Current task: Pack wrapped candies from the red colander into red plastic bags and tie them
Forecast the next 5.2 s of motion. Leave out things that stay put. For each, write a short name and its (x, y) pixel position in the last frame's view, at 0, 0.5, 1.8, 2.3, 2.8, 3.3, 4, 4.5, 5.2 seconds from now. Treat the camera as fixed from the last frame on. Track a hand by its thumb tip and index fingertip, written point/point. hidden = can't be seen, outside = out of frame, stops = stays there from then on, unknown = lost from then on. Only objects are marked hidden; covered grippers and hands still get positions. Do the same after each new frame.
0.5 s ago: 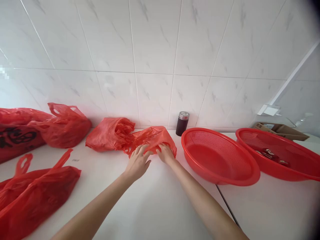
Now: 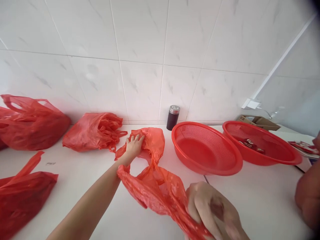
red plastic bag: (162, 192) outside (196, 180) (188, 228) (159, 211) (157, 211) (153, 195) (156, 218) (160, 217)
red plastic colander: (260, 144) (260, 144) (263, 123) (194, 145) (209, 154) (209, 151) stops
left hand: (143, 147)/(144, 137) (147, 145)/(145, 132) (192, 158)/(190, 150) (180, 211)/(183, 210) (145, 228)/(145, 199) outside/(150, 219) (138, 202)/(147, 182) (147, 192)/(148, 190) (130, 204)/(133, 204)
right hand: (234, 230)/(211, 223) outside/(247, 236) (275, 152)/(280, 148) (241, 181)/(239, 175) (229, 190)/(232, 174) (168, 220)/(164, 217) (180, 215)/(166, 217) (190, 224)/outside (185, 221)/(166, 197)

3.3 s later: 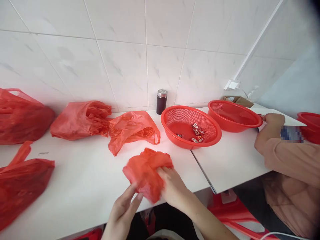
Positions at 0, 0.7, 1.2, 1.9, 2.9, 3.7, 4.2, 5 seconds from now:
red plastic bag: (147, 172) (145, 164) (149, 179) (152, 179) (161, 165) (158, 168) (157, 167) (158, 171)
dark wrapped candy: (179, 135) (179, 135) (179, 135) (179, 135) (173, 129) (169, 153) stops
red candy with white label: (194, 141) (194, 141) (194, 141) (194, 141) hidden (193, 139) (177, 137) (162, 168)
left hand: (140, 193)/(143, 178) (132, 169)/(138, 154) (140, 163)/(140, 161) (126, 173)/(129, 172) (139, 164)/(140, 162) (136, 167)/(136, 159) stops
right hand: (157, 177)/(154, 176) (166, 174)/(156, 177) (175, 179)/(172, 189) (171, 178)/(157, 165) (174, 131)/(172, 128) (193, 142)/(188, 137) (180, 135)/(173, 129) (168, 156)/(162, 155)

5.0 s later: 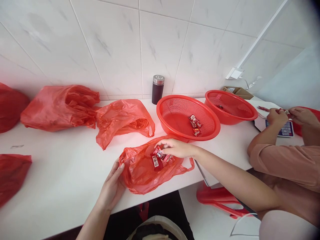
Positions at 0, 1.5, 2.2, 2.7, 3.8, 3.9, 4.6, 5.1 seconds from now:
red plastic bag: (151, 167) (152, 167) (153, 165) (153, 169) (145, 163) stops
red and orange wrapped candy: (197, 132) (158, 154) (145, 168) stops
dark red patterned candy: hidden (190, 134) (184, 131) (158, 144) (144, 155) stops
small red and white candy: hidden hidden hidden (173, 150) (156, 149) (156, 149) (156, 149) (156, 154)
left hand: (125, 163)/(126, 155) (124, 164)/(126, 157) (124, 165)/(125, 158) (124, 165)/(125, 159) (118, 153)/(119, 152) stops
right hand: (162, 152)/(155, 150) (157, 141)/(160, 139) (185, 132)/(186, 130) (166, 145)/(166, 141) (158, 148)/(160, 144) (158, 149)/(160, 145) (160, 148)/(160, 146) (160, 158)/(157, 157)

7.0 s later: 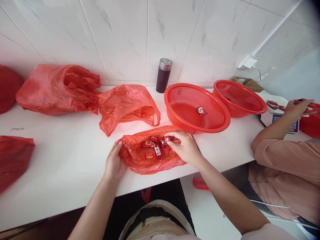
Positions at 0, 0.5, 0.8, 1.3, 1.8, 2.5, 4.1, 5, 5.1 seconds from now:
red plastic bag: (152, 151) (153, 151) (154, 151) (155, 150) (151, 154) (163, 152) hidden (143, 159) (143, 154)
dark red candy with white emblem: (201, 111) (201, 111) (201, 109) (189, 105) (148, 151) hidden hidden hidden hidden
left hand: (123, 141)/(124, 140) (124, 141)/(125, 140) (126, 141)/(126, 139) (125, 140)/(127, 138) (119, 150)/(120, 150) (68, 104)/(89, 101) unknown
right hand: (168, 142)/(164, 136) (199, 105)/(196, 100) (200, 114)/(197, 107) (190, 110)/(187, 104) (178, 146)/(172, 142) (227, 87)/(229, 79) unknown

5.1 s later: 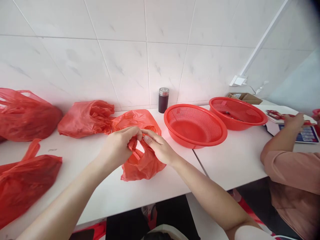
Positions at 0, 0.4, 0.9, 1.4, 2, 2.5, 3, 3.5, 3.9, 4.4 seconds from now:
red plastic bag: (142, 163) (142, 166) (144, 168) (147, 162) (145, 167) (144, 168) (147, 167) (148, 174) (142, 173) (135, 171)
left hand: (130, 146)/(139, 145) (130, 150)/(137, 146) (131, 156)/(136, 155) (133, 153)/(135, 154) (124, 160)/(125, 168) (112, 172)/(120, 172) (136, 164)/(136, 157) (140, 169)/(143, 164) (136, 167)/(142, 170) (106, 167)/(112, 161)
right hand: (145, 135)/(135, 133) (153, 142)/(156, 148) (146, 159)/(153, 154) (159, 151)/(159, 150) (161, 147)/(169, 153) (161, 143)/(165, 146) (160, 157)/(152, 152) (151, 157)/(153, 157) (142, 165)/(139, 157) (143, 160)/(135, 154)

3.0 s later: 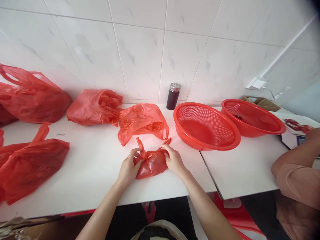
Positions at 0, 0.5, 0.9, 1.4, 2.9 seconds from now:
red plastic bag: (151, 163) (153, 170) (148, 169) (142, 166) hidden
left hand: (141, 158)/(141, 151) (146, 164)/(149, 159) (142, 162)/(147, 165) (113, 158)/(118, 153) unknown
right hand: (166, 154)/(158, 148) (158, 154)/(159, 154) (148, 160)/(146, 153) (150, 156)/(143, 149) (50, 236)/(26, 226)

